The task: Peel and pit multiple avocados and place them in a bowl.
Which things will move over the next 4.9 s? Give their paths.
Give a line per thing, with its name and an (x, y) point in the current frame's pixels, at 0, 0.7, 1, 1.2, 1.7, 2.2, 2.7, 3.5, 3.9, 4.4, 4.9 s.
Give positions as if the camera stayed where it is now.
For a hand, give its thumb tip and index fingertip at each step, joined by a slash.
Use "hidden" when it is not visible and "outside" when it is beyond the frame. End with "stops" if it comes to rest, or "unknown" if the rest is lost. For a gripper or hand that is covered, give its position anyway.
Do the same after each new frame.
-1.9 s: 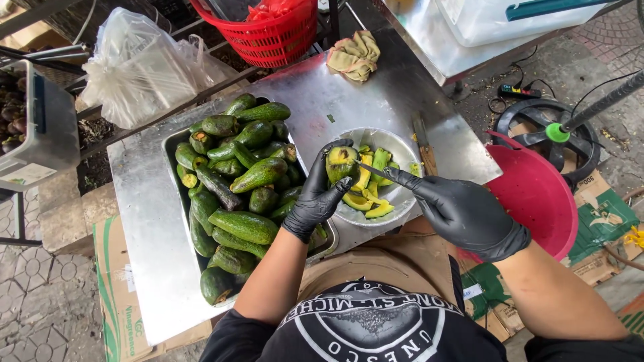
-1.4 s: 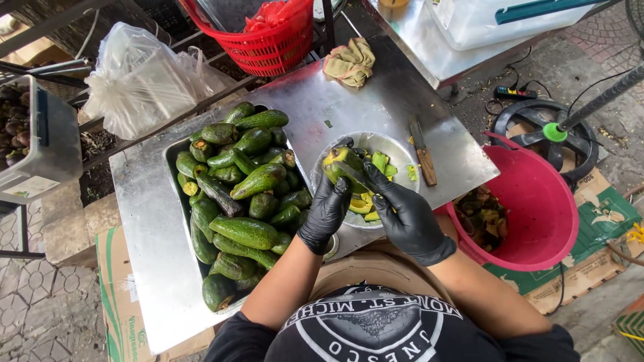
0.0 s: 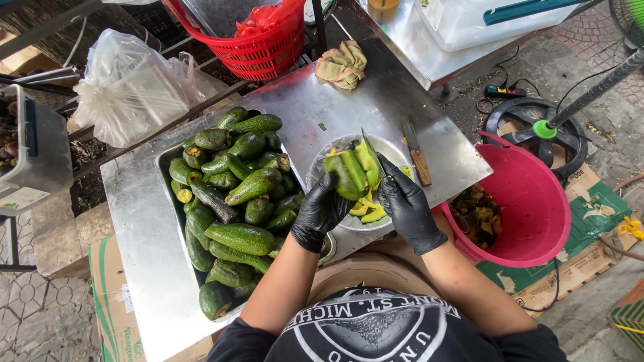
yellow-handled knife: (380, 169) (521, 183) (378, 195) (375, 191) (375, 187) (380, 189) (380, 194) (371, 196) (370, 196) (376, 190) (389, 186)
left hand: (328, 174)/(351, 156) (343, 163)/(365, 155) (346, 166)/(358, 158) (342, 167)/(352, 158) (341, 170)/(347, 160) (347, 175)/(341, 151) (350, 184)/(346, 156) (347, 191)/(344, 158) (344, 191)/(345, 159) (335, 187)/(347, 153) (332, 163)/(355, 157)
right hand: (383, 186)/(377, 162) (522, 185)/(542, 174) (381, 203)/(383, 171) (379, 202)/(377, 169) (379, 196)/(373, 168) (381, 199)/(374, 173) (375, 202)/(369, 172) (369, 202)/(364, 172) (366, 200)/(360, 172) (374, 195)/(367, 173) (482, 171)/(481, 157)

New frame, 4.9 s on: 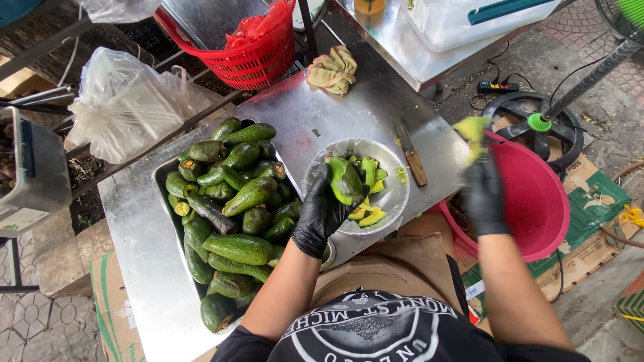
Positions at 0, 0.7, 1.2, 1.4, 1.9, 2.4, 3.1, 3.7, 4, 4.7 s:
green avocado: (345, 180) (339, 168) (336, 168) (336, 169) (335, 176) (329, 174) (344, 169) (336, 171) (333, 171) (340, 178)
yellow-handled knife: (382, 185) (401, 177) (364, 184) (368, 190) (372, 180) (524, 161) (393, 191) (365, 195) (358, 194) (365, 193)
left hand: (324, 165)/(347, 158) (324, 162)/(339, 150) (325, 168)/(325, 149) (320, 168)/(324, 148) (309, 163)/(335, 151) (304, 159)/(332, 158) (324, 158)/(342, 153) (319, 161)/(337, 148) (318, 160)/(337, 150) (324, 167)/(340, 153)
right hand: (474, 164)/(473, 150) (394, 189)/(393, 162) (367, 196)/(360, 166) (364, 195)/(357, 166) (377, 186)/(367, 170) (517, 164)/(512, 163) (394, 205)/(394, 179) (370, 201)/(362, 174) (365, 203)/(356, 174) (364, 201)/(358, 172)

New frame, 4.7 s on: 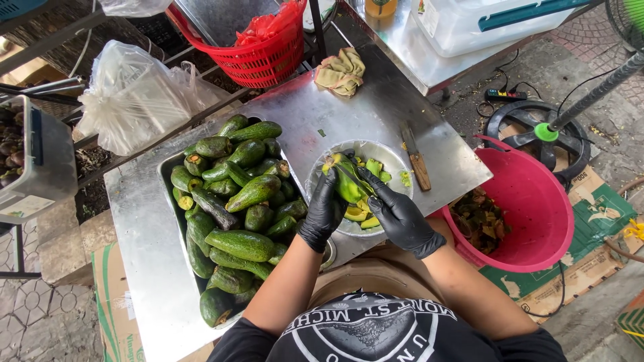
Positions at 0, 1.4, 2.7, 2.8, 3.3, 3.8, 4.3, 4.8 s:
green avocado: (346, 179) (341, 183) (350, 182) (355, 182) (360, 190) (356, 191) (363, 187) (360, 175)
yellow-handled knife: (370, 195) (365, 190) (524, 177) (538, 175) (386, 203) (377, 194) (402, 177) (522, 214)
left hand: (331, 168)/(347, 154) (332, 181)/(347, 161) (342, 178)/(354, 163) (351, 179)/(361, 164) (354, 187)/(368, 170) (349, 195)/(362, 177) (366, 197)/(374, 175) (360, 177)/(367, 160)
right hand: (370, 204)/(364, 174) (363, 199)/(357, 176) (480, 170)/(486, 150) (532, 181)/(543, 163) (389, 212)/(386, 181) (376, 203)/(369, 176) (397, 187)/(396, 162) (521, 216)/(540, 212)

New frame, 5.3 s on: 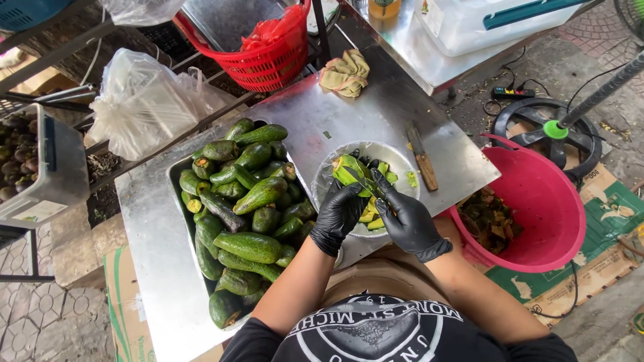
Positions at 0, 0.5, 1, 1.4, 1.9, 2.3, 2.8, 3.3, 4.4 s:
green avocado: (352, 175) (353, 176) (358, 175) (367, 178) (371, 178) (368, 177) (374, 181) (386, 186) (366, 173)
yellow-handled knife: (377, 194) (381, 186) (389, 186) (415, 175) (529, 199) (390, 191) (399, 187) hidden (391, 198)
left hand: (360, 187)/(363, 156) (356, 187)/(355, 161) (362, 182)/(366, 165) (365, 186)/(373, 168) (378, 192)/(377, 168) (379, 192)/(375, 165) (378, 196)/(379, 172) (380, 198)/(400, 178) (371, 188)/(372, 162)
right hand: (379, 206)/(377, 174) (380, 197)/(374, 173) (391, 193)/(382, 172) (416, 189)/(413, 166) (524, 201)/(542, 185) (395, 201)/(390, 170) (396, 194)/(391, 171) (486, 193)/(491, 168) (391, 214)/(387, 185)

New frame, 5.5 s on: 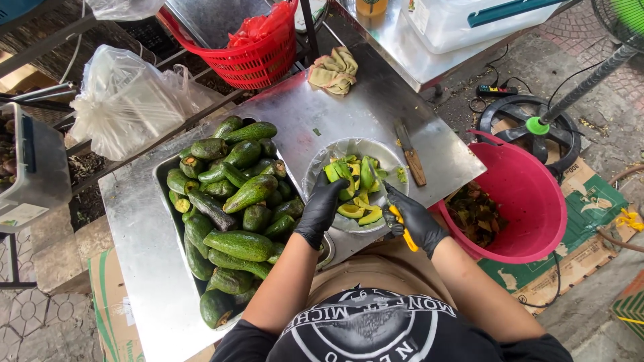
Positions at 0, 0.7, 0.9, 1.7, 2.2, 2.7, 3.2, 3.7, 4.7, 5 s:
yellow-handled knife: (388, 199) (367, 202) (370, 200) (370, 190) (372, 198) (408, 185) (463, 212) (376, 193) (381, 185) (362, 198)
left hand: (346, 181)/(342, 164) (353, 189)/(351, 172) (350, 190)/(351, 174) (353, 187)/(346, 164) (341, 178)/(342, 157) (328, 177)/(327, 161) (325, 177)/(327, 164) (337, 176)/(342, 162) (351, 195)/(342, 163) (351, 192)/(349, 177)
right hand: (393, 195)/(377, 188) (369, 202)/(365, 181) (373, 200)/(364, 184) (372, 205)/(373, 174) (374, 198)/(369, 178) (411, 192)/(421, 180) (461, 211)/(455, 216) (371, 201)/(366, 179) (367, 191)/(371, 167) (361, 201)/(360, 183)

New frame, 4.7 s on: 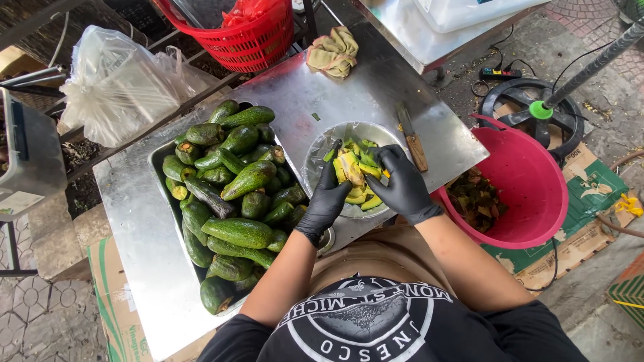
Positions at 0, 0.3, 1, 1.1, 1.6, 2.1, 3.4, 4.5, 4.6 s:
yellow-handled knife: (382, 171) (363, 185) (368, 169) (368, 169) (368, 166) (384, 156) (418, 166) (480, 170) (476, 145)
pale avocado pit: (350, 166) (351, 163) hidden hidden hidden (366, 166) hidden hidden hidden
left hand: (351, 182)/(342, 149) (352, 179)/(349, 163) (352, 173)/(348, 155) (354, 172)/(353, 154) (357, 167)/(357, 158) (354, 175)/(354, 160) (350, 176)/(335, 149) (332, 161)/(332, 144) (323, 156)/(328, 140)
right hand: (369, 177)/(372, 153) (362, 188)/(361, 169) (356, 180)/(356, 156) (356, 181)/(355, 158) (359, 177)/(360, 158) (369, 173)/(361, 157) (420, 173)/(424, 155) (486, 177)/(461, 156) (470, 151)/(456, 123)

